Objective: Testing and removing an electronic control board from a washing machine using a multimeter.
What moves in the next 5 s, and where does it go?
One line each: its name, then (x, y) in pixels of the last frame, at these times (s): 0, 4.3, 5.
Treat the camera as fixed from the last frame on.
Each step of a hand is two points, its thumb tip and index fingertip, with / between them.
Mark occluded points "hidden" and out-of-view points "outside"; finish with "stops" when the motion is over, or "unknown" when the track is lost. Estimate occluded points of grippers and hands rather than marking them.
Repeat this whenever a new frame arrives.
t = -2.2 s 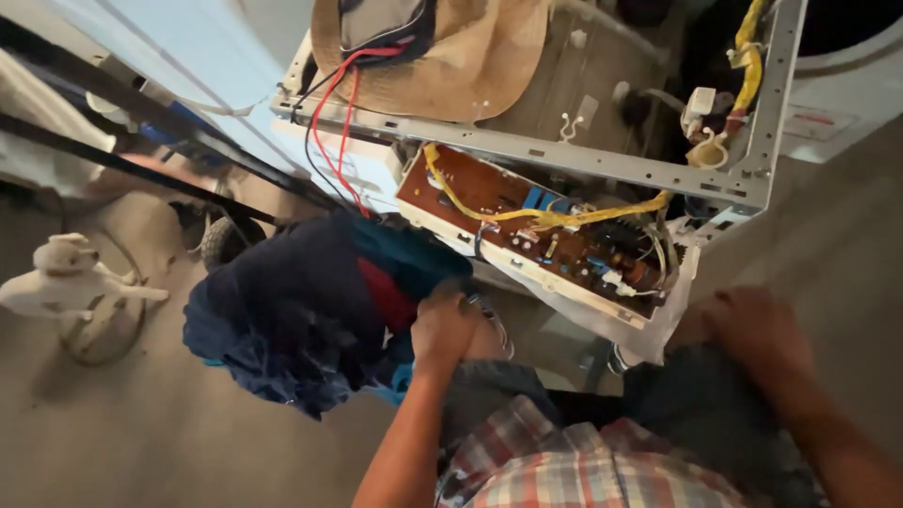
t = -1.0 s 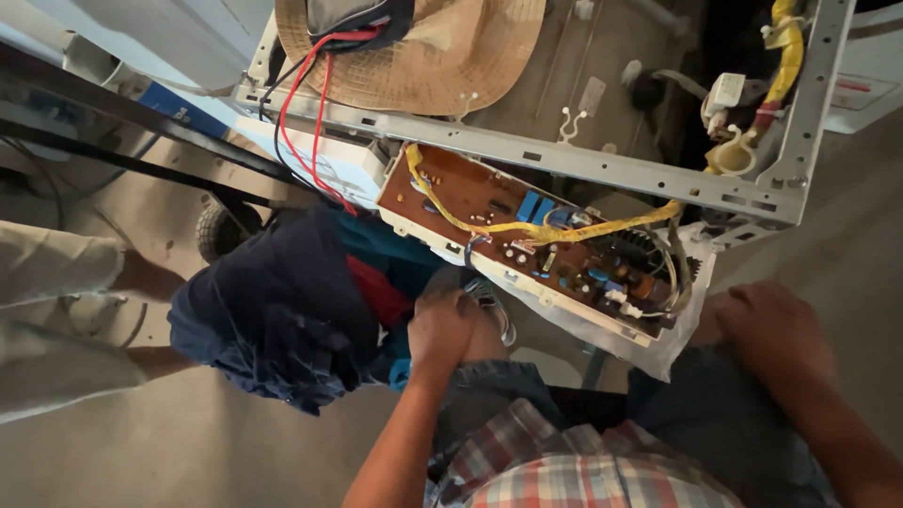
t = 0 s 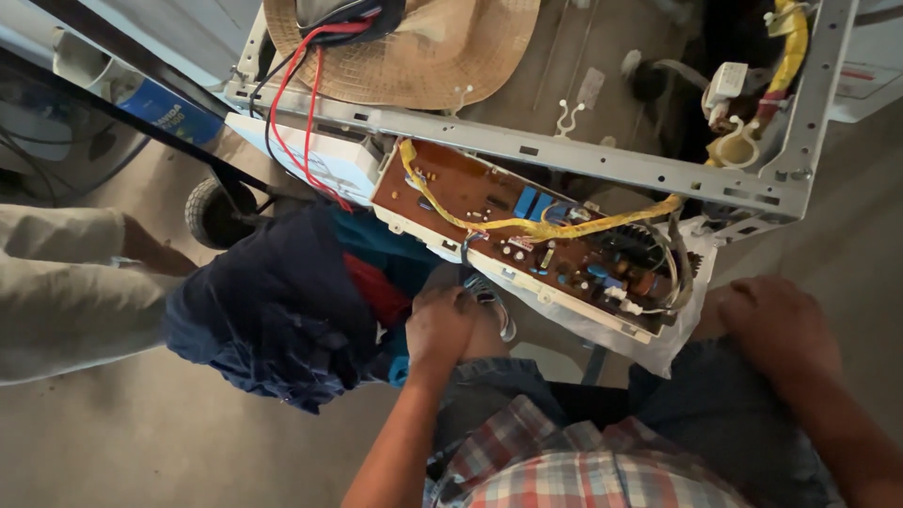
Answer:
left hand: (467, 297)/(466, 289) (455, 330)/(435, 319) (458, 295)/(450, 282)
right hand: (729, 300)/(729, 293) (659, 195)/(658, 181) (707, 301)/(718, 288)

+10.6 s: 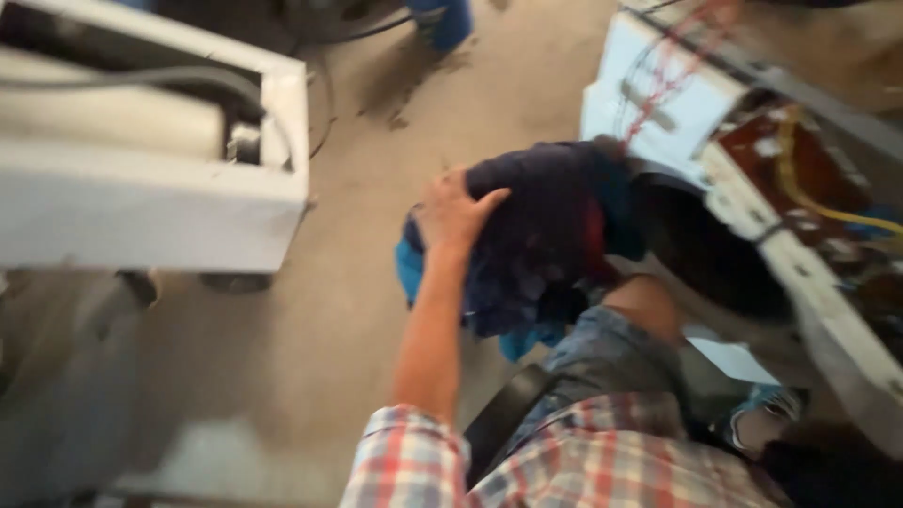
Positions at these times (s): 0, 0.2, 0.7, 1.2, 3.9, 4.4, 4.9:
red and black multimeter test leads: (657, 82) (657, 82) (657, 82) (657, 82) outside (311, 195) (562, 435)
left hand: (508, 191)/(463, 174) (497, 197)/(456, 181) (483, 191)/(449, 166) (514, 206)/(488, 177) outside unknown
right hand: (852, 411)/(864, 392) (885, 456)/outside outside (900, 406)/outside unknown

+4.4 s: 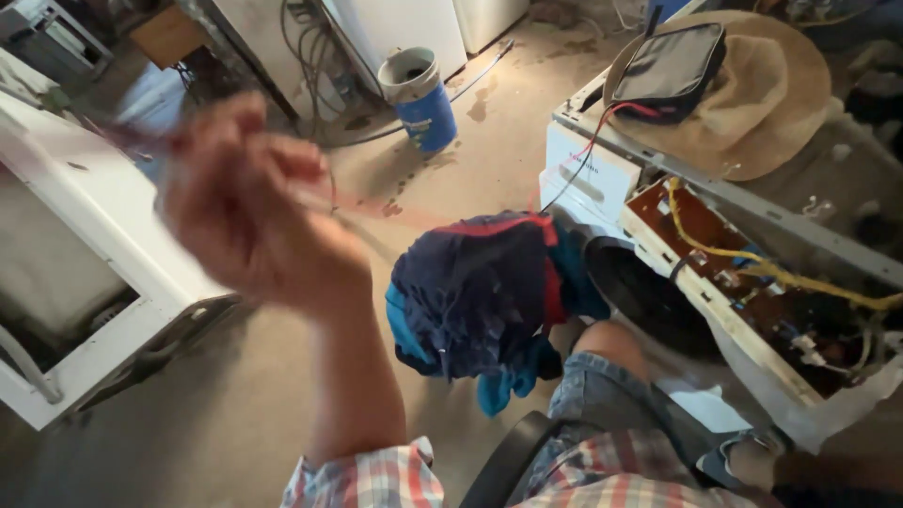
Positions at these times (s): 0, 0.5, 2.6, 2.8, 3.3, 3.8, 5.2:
red and black multimeter test leads: (339, 200) (514, 404) (649, 341) (679, 365) (698, 320) (676, 326) (641, 309)
left hand: (244, 151)/(233, 143) (583, 469)/(603, 479) (715, 361)/(698, 354) (728, 368)/(706, 359) (672, 306)/(669, 312) (666, 293)/(672, 301) (629, 275)/(636, 274)

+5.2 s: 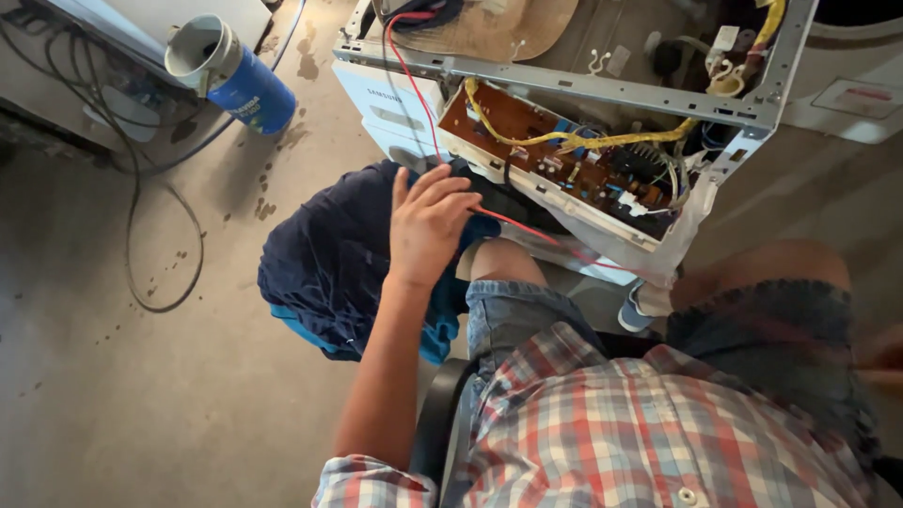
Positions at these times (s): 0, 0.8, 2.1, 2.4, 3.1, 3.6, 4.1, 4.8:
red and black multimeter test leads: (508, 223) (511, 220) (524, 361) (527, 357) (485, 279) (489, 261) stops
left hand: (470, 203)/(475, 199) (434, 224)/(442, 216) (570, 341)/(570, 334) (605, 360)/(620, 295) (510, 297)/(518, 283) (509, 276)/(508, 268) (505, 281)/(503, 269) (511, 264)/(515, 259)
right hand: (806, 389)/(807, 379) (613, 338)/(616, 348) (701, 354)/(677, 319) (593, 354)/(555, 328) (690, 317)/(672, 292) (726, 251)/(720, 241) (730, 242)/(726, 240) (750, 240)/(753, 245)

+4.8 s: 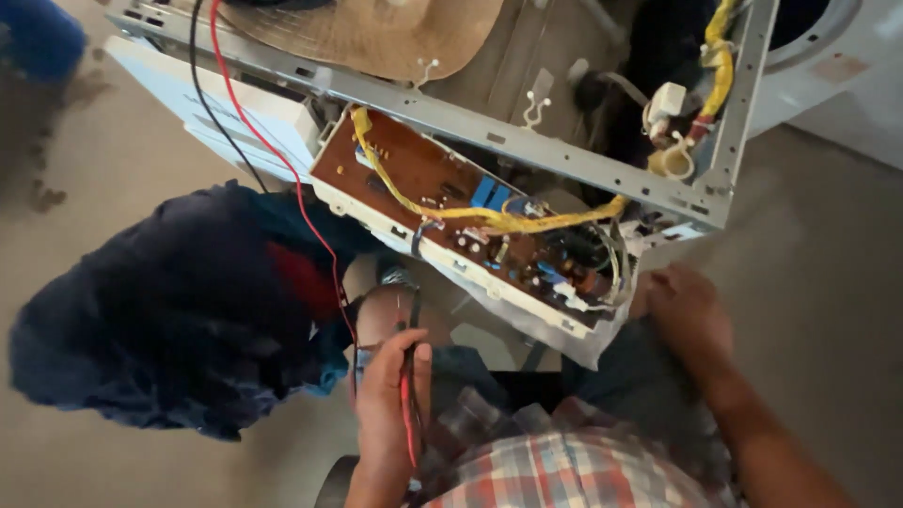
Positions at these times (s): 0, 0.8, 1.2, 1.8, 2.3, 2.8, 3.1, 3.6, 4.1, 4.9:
red and black multimeter test leads: (395, 353) (405, 367) (406, 377) (402, 369) (396, 365) (401, 361) stops
left hand: (423, 350)/(425, 335) (429, 343)/(431, 328) (425, 339)/(428, 328) (423, 336)/(427, 325) (421, 333)/(427, 323) (426, 327)/(429, 315) (428, 328)/(431, 316) stops
right hand: (653, 287)/(652, 288) (681, 279)/(675, 264) (667, 231)/(673, 222) (671, 240)/(666, 200) (662, 269)/(651, 209) (656, 273)/(653, 212) (654, 279)/(652, 225) (647, 293)/(646, 223) (614, 308)/(636, 226) (625, 294)/(640, 230)

